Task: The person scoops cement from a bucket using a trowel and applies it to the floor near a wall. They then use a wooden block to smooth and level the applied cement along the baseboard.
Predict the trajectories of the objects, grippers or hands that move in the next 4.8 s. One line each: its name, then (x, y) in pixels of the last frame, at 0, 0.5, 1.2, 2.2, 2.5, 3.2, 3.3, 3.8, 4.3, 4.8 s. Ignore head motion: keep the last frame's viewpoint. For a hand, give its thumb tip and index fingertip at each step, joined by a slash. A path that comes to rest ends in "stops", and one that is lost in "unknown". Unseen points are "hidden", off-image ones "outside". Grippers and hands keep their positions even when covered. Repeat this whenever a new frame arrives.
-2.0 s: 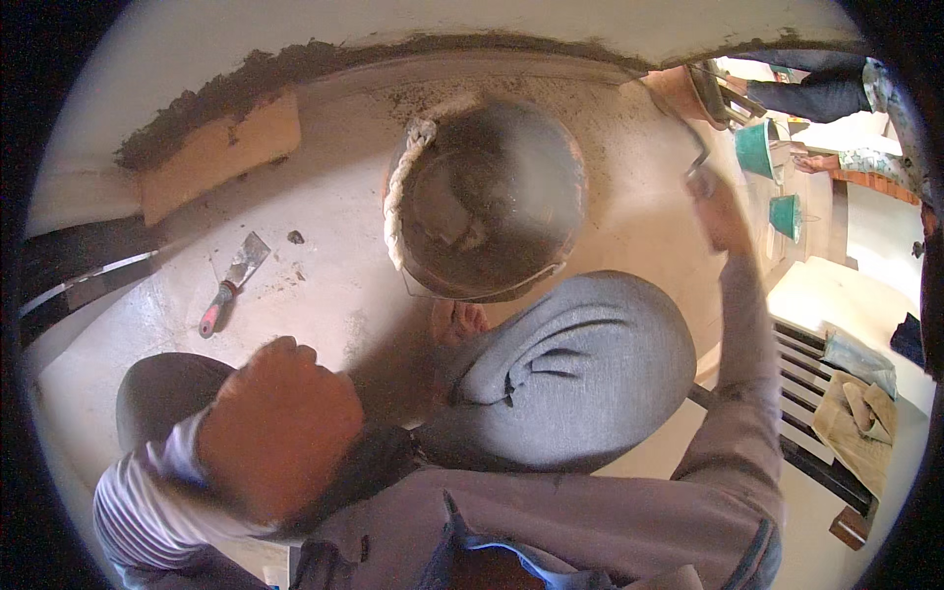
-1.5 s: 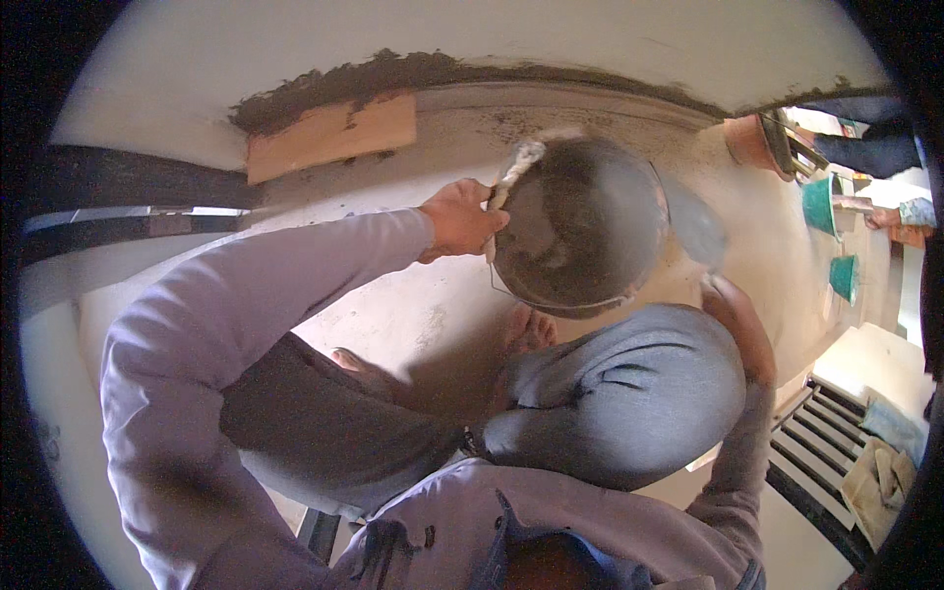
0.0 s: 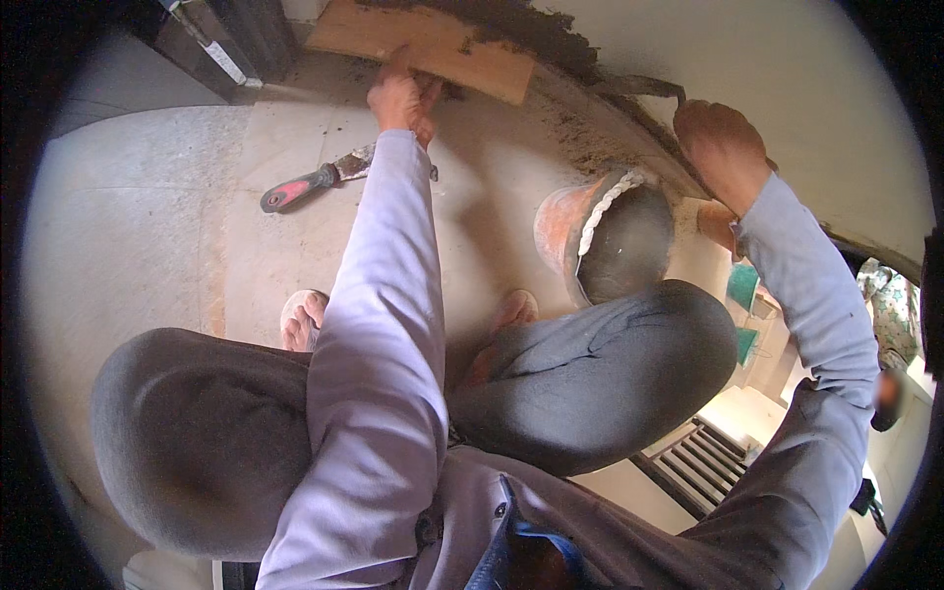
steel mason's trowel: (643, 87) (649, 75) (686, 141) (591, 98) (582, 94) (679, 156) (687, 166) (692, 237) (679, 233) (703, 259)
flat wooden board: (422, 47) (415, 46) (435, 45) (447, 45) (431, 46) (467, 55) (474, 61) (535, 85) (557, 97) (552, 97)
cement bucket with rope handle: (608, 239) (608, 239) (608, 239) (608, 239) (608, 239) (608, 239) (608, 239) (608, 239) (614, 241) (652, 239)
left hand: (405, 47)/(402, 48) (404, 42)/(398, 41) (424, 55)/(401, 44) (406, 56)/(395, 44) (414, 54)/(398, 46) (446, 64)/(425, 52) (458, 70)/(436, 56) (496, 88)/(476, 71) (516, 97)/(496, 84) (521, 98)/(502, 83)
right hand: (686, 124)/(691, 115) (701, 128)/(704, 120) (712, 218)/(710, 219) (643, 154)/(644, 153) (635, 153)/(640, 150) (711, 228)/(711, 216) (715, 237)/(716, 227) (661, 294)/(668, 276) (640, 288)/(643, 288) (666, 308)/(672, 302)

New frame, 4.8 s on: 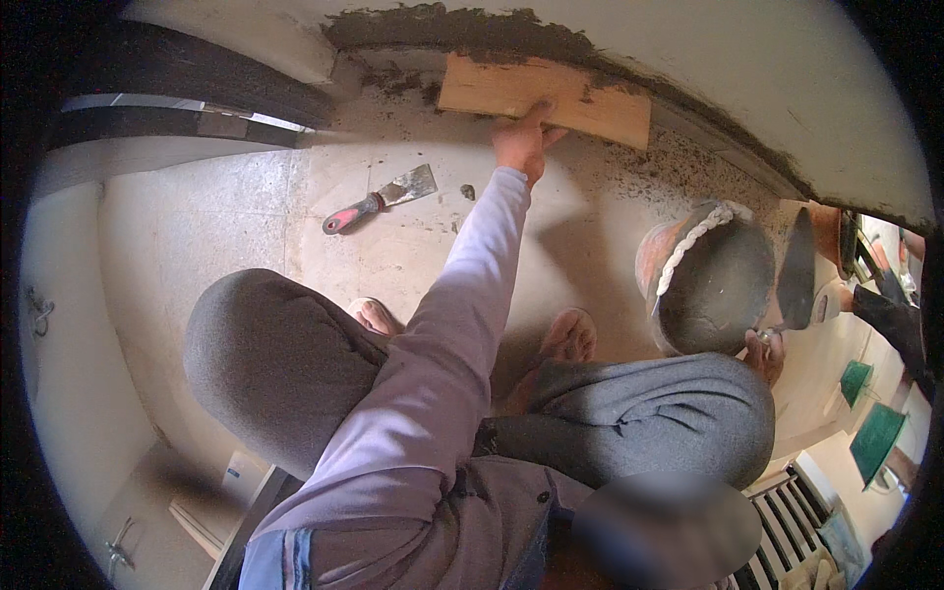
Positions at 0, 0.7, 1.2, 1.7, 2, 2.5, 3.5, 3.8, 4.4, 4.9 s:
steel mason's trowel: (797, 276) (542, 131) (525, 108) (553, 107) (594, 124) (544, 120) (567, 113) (644, 151) (526, 117) (529, 113)
flat wooden board: (544, 99) (420, 177) (413, 172) (415, 170) (414, 173) (419, 174) (416, 174) (425, 171) (414, 174) (413, 174)
left hand: (547, 104)/(530, 92) (403, 186)/(409, 168) (394, 183)/(405, 164) (394, 182)/(403, 167) (394, 181)/(403, 165) (400, 183)/(415, 163) (398, 185)/(416, 167) (405, 183)/(422, 164) (397, 184)/(413, 162) (398, 190)/(414, 167)
right hand: (750, 338)/(760, 331) (558, 213)/(581, 208) (533, 176)/(553, 174) (558, 175)/(577, 178) (589, 194)/(607, 197) (543, 192)/(566, 192) (559, 179)/(582, 183) (609, 212)/(627, 217) (520, 179)/(537, 183) (521, 177)/(536, 183)

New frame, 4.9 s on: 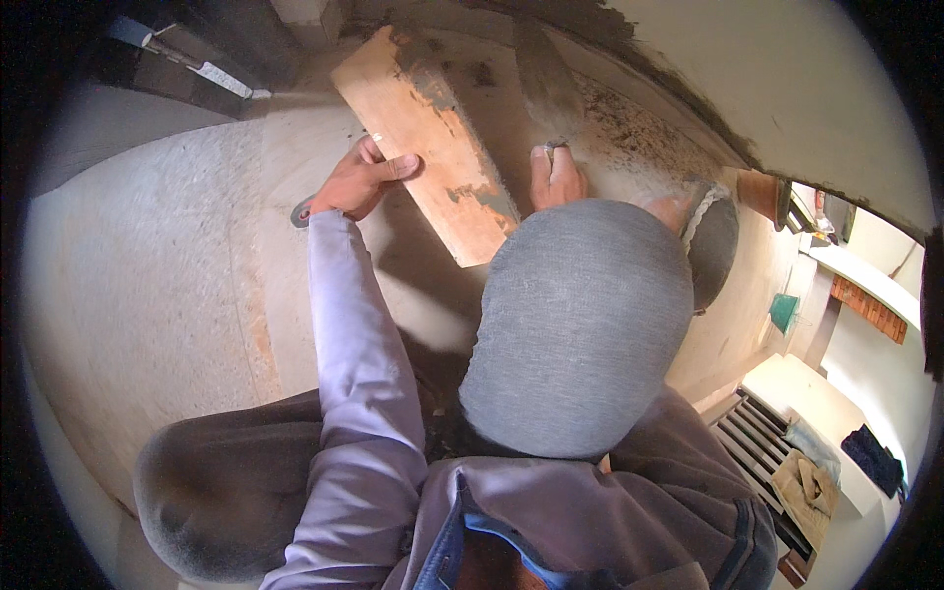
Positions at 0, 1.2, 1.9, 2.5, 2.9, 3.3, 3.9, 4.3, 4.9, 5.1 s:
steel mason's trowel: (547, 88) (558, 91) (613, 142) (567, 94) (650, 184) (704, 211) (713, 211) (795, 235) (806, 320) (736, 275)
flat wooden board: (428, 145) (432, 143) (427, 145) (432, 142) (473, 107) (516, 77) (526, 67) (535, 69) (577, 84) (566, 80)
left hand: (415, 162)/(422, 136) (414, 156)/(418, 131) (405, 158)/(412, 133) (410, 154)/(413, 131) (465, 118)/(460, 109) (523, 87)/(509, 79) (530, 74)/(507, 63) (541, 77)/(517, 63) (579, 86)/(560, 74) (567, 82)/(552, 70)
right hand: (538, 152)/(546, 158) (550, 155)/(558, 164) (590, 198)/(596, 204) (561, 153)/(567, 164) (622, 235)/(622, 231) (668, 286)/(659, 270) (689, 286)/(659, 280) (750, 317)/(723, 293) (775, 344)/(780, 332) (761, 332)/(768, 318)

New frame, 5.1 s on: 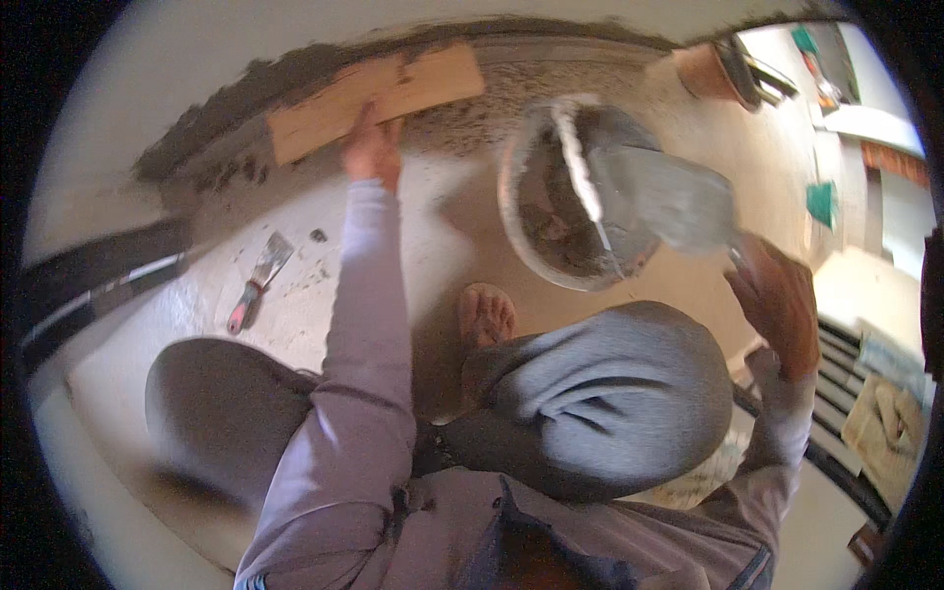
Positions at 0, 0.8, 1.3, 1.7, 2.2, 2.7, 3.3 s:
steel mason's trowel: (671, 204) (593, 229) (602, 236) (656, 227) (557, 65) (493, 25) (499, 45)
left hand: (370, 103)/(364, 97) (375, 104)/(363, 100) (372, 107)/(364, 102) (378, 109)/(368, 104) (392, 101)/(376, 99) (392, 103)/(385, 104) (405, 98)/(397, 96)
right hand: (740, 271)/(744, 247) (650, 232)/(641, 217) (649, 272)/(650, 246) (675, 282)/(687, 266) (643, 126)/(650, 110) (567, 47)/(576, 38) (584, 57)/(577, 37)

